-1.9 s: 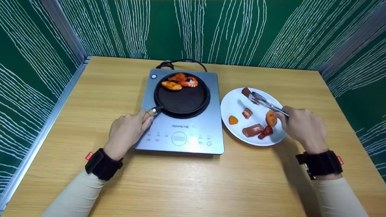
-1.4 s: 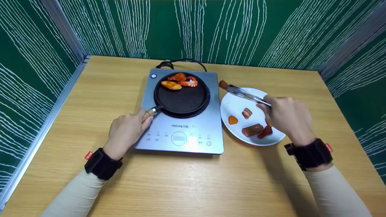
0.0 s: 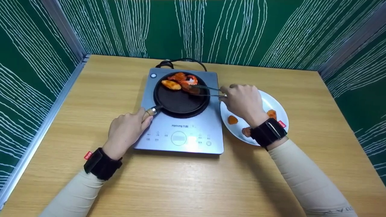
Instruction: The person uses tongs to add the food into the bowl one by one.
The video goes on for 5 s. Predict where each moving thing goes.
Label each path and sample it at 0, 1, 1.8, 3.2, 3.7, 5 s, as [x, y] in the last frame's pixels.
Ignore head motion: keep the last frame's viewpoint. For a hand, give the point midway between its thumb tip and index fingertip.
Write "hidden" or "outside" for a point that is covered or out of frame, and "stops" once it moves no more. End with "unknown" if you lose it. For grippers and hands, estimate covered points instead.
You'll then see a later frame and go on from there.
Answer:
metal tongs: [212, 92] [212, 92] [250, 103] [271, 117] [271, 118] [267, 117]
right hand: [230, 95] [233, 96] [266, 112] [286, 121] [286, 123] [282, 122]

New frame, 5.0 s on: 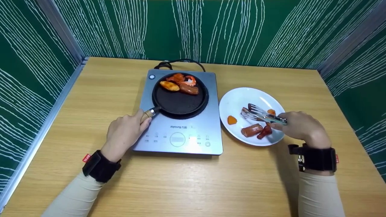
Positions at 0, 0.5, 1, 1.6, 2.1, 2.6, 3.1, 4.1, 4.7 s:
metal tongs: [267, 116] [266, 116] [267, 112] [262, 108] [237, 101] [187, 91] [181, 94] [187, 95] [256, 114]
striped pork belly piece: [245, 112] [245, 112] [245, 109] [240, 105] [216, 95] [166, 87] [162, 92] stops
right hand: [282, 121] [282, 121] [281, 117] [277, 114] [256, 110] [205, 95] [196, 97] [206, 101] [274, 121]

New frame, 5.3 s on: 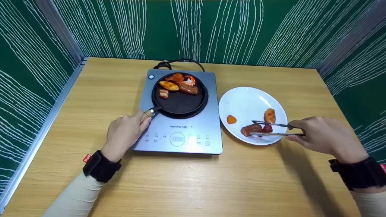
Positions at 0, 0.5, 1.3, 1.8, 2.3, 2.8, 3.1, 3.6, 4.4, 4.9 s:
metal tongs: [277, 129] [271, 127] [268, 123] [268, 120] [257, 109] [221, 101] [203, 99] [193, 99] [190, 100] [206, 100]
brown sausage piece: [251, 130] [249, 126] [250, 121] [251, 116] [239, 103] [203, 95] [186, 95] [180, 94] stops
right hand: [294, 132] [289, 131] [291, 128] [293, 126] [281, 116] [246, 107] [227, 105] [214, 101] [211, 100] [225, 102]

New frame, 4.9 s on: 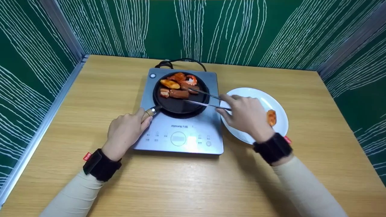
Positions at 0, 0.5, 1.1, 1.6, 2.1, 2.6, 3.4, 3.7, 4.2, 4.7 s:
metal tongs: [208, 99] [260, 108] [293, 120] [287, 121] [286, 123] [285, 122] [282, 121] [282, 121] [267, 111] [229, 99]
orange chicken wing: [271, 118] [271, 118] [271, 118] [271, 118] [267, 116] [266, 115] [264, 114] [263, 113] [246, 102] [206, 96]
right hand: [227, 103] [279, 119] [313, 133] [306, 136] [304, 135] [303, 137] [301, 136] [300, 133] [286, 122] [251, 106]

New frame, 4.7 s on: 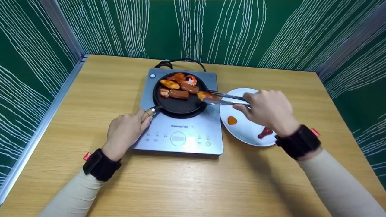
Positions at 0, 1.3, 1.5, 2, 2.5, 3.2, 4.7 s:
metal tongs: [229, 99] [186, 102] [186, 102] [197, 97] [249, 109] [290, 127] [288, 130]
orange chicken wing: [206, 96] [168, 101] stops
right hand: [251, 106] [206, 106] [206, 106] [221, 105] [267, 117] [308, 133] [308, 136]

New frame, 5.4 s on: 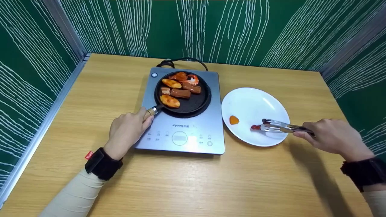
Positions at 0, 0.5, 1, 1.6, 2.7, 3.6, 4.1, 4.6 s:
metal tongs: [288, 128] [274, 116] [242, 102] [219, 96] [234, 96] [258, 113] [255, 119] [254, 121]
dark red drumstick: [261, 127] [247, 113] [217, 100] [196, 98] stops
right hand: [308, 134] [296, 126] [265, 112] [240, 101] [255, 103] [278, 123] [273, 127] [270, 127]

